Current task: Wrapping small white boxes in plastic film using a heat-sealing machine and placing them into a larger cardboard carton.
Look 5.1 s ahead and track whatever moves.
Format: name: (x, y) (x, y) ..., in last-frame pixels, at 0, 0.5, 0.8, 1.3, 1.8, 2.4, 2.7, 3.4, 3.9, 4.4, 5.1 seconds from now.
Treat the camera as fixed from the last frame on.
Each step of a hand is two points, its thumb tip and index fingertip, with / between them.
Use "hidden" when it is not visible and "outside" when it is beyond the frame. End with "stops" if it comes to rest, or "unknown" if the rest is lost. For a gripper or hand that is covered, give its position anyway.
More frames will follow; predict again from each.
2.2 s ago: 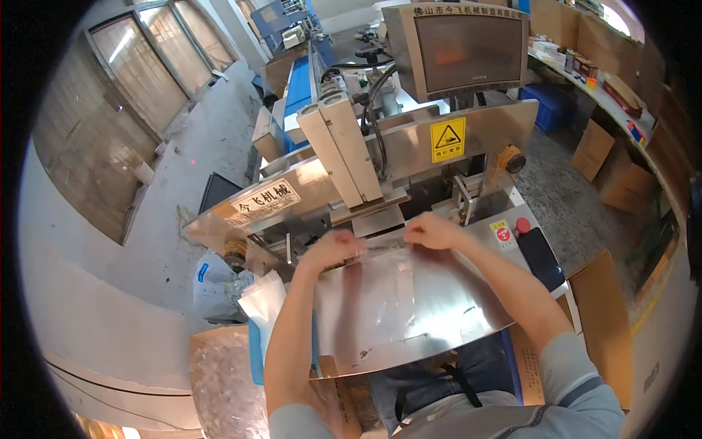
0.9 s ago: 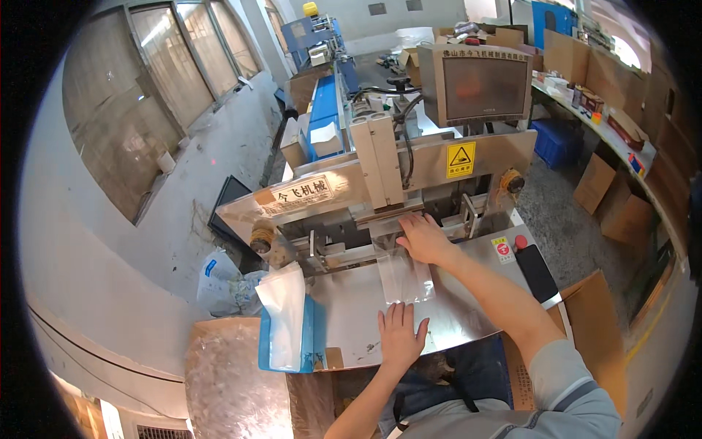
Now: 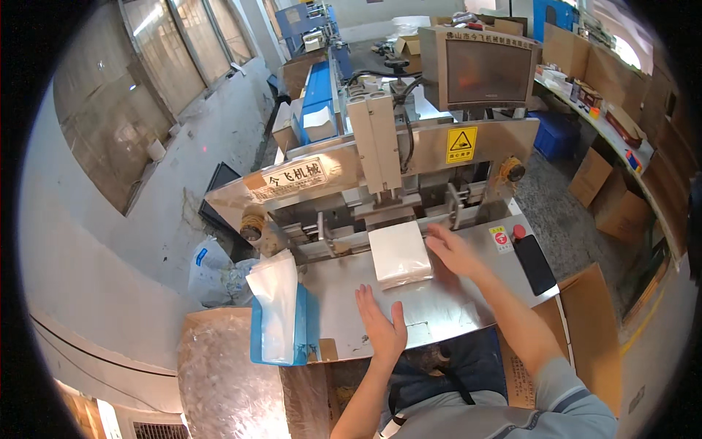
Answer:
white wrapped box: (399, 255) (394, 255) (404, 264) (458, 291) (461, 289) (510, 319) (599, 298) (537, 315) stops
left hand: (402, 304)/(371, 289) (374, 260)/(366, 256) (372, 257)/(380, 260) (376, 238)/(375, 240) (214, 370)/(214, 367) (495, 322)/(473, 275) (460, 309)/(446, 278) (453, 309)/(446, 286) (307, 287)/(291, 275) (269, 288)/(251, 281) (240, 268)/(238, 271)
right hand: (431, 242)/(434, 225) (421, 255)/(428, 242) (423, 262)/(434, 240) (472, 295)/(475, 264) (473, 312)/(481, 269) (516, 327)/(511, 300) (597, 307)/(597, 299) (534, 330)/(531, 337) (530, 322)/(547, 300) (543, 329)/(558, 322) (539, 331)/(537, 345)

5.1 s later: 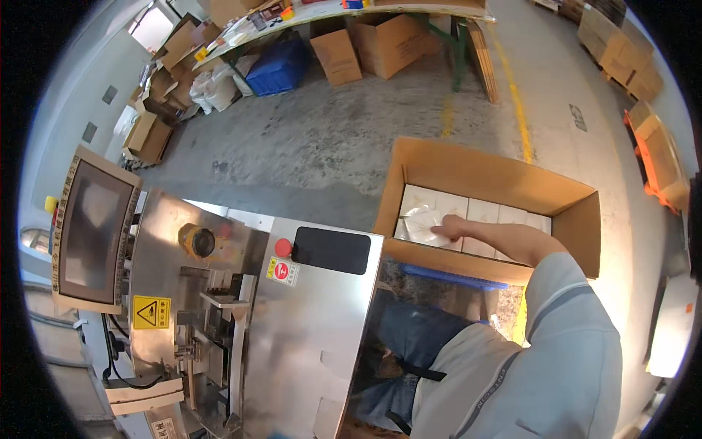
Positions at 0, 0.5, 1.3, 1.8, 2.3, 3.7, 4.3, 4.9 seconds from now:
clear plastic bag: (421, 223) (401, 220) outside (321, 405) (340, 414) (252, 375) (264, 378) (254, 378)
left hand: outside outside (320, 438)/(309, 432) (298, 403)/(296, 397) (304, 398)/(308, 396) (227, 369)/(217, 364) (319, 380)/(292, 387) (317, 385)/(288, 396)
right hand: (432, 233)/(446, 238) (409, 215)/(408, 210) (332, 423)/(320, 419) (302, 390)/(273, 370) (300, 400)/(301, 388) (237, 360)/(225, 352) (248, 364)/(226, 350) (228, 360)/(213, 347)

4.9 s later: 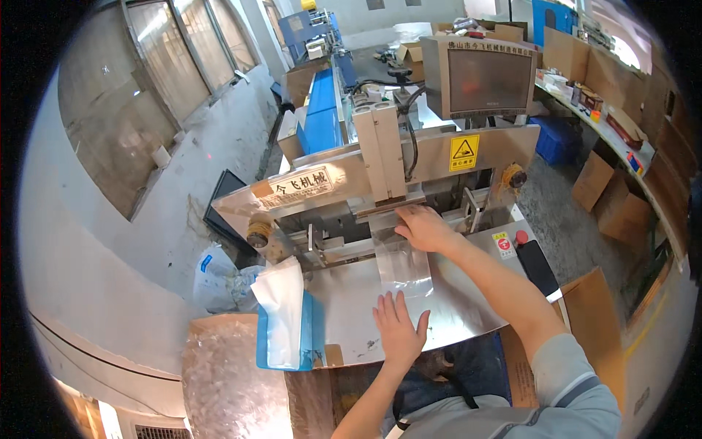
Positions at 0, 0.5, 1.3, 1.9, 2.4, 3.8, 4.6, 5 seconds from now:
white wrapped box: hidden (406, 263) (401, 259) (489, 295) (582, 316) (568, 309) stops
left hand: (431, 315)/(406, 296) (417, 310)/(382, 295) (387, 263)/(376, 267) (469, 335)/(471, 304) (350, 234)/(351, 233) (274, 294)/(248, 286) (412, 324)/(415, 314) (422, 324)/(423, 336)
right hand: (402, 230)/(403, 211) (406, 227)/(408, 204) (420, 265)/(420, 252) (510, 291)/(496, 277) (593, 319)/(587, 318) (564, 335)/(564, 330) (453, 324)/(460, 288) (457, 327)/(461, 321)

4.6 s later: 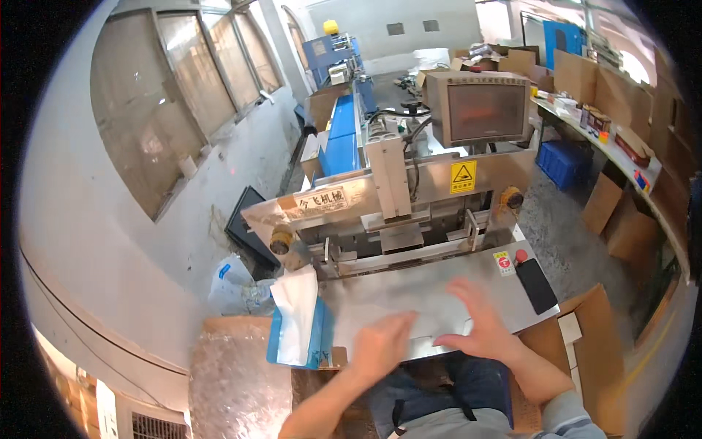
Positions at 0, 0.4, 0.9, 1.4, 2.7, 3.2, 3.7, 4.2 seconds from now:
clear plastic bag: hidden (425, 364) (444, 343) (411, 312) (410, 279) (409, 278) (407, 275) hidden
left hand: (411, 324)/(414, 316) (421, 328)/(422, 340) (433, 343)/(433, 340) (396, 291)/(392, 294) (444, 324)/(420, 303) (441, 327)/(419, 308) (436, 329)/(419, 311) (434, 336)/(428, 317)
right hand: (448, 326)/(454, 293) (451, 328)/(455, 323) (454, 340)/(459, 334) (439, 281)/(440, 280) (412, 260)/(408, 239) (410, 246)/(408, 230) (495, 309)/(495, 296) (493, 331)/(496, 321)

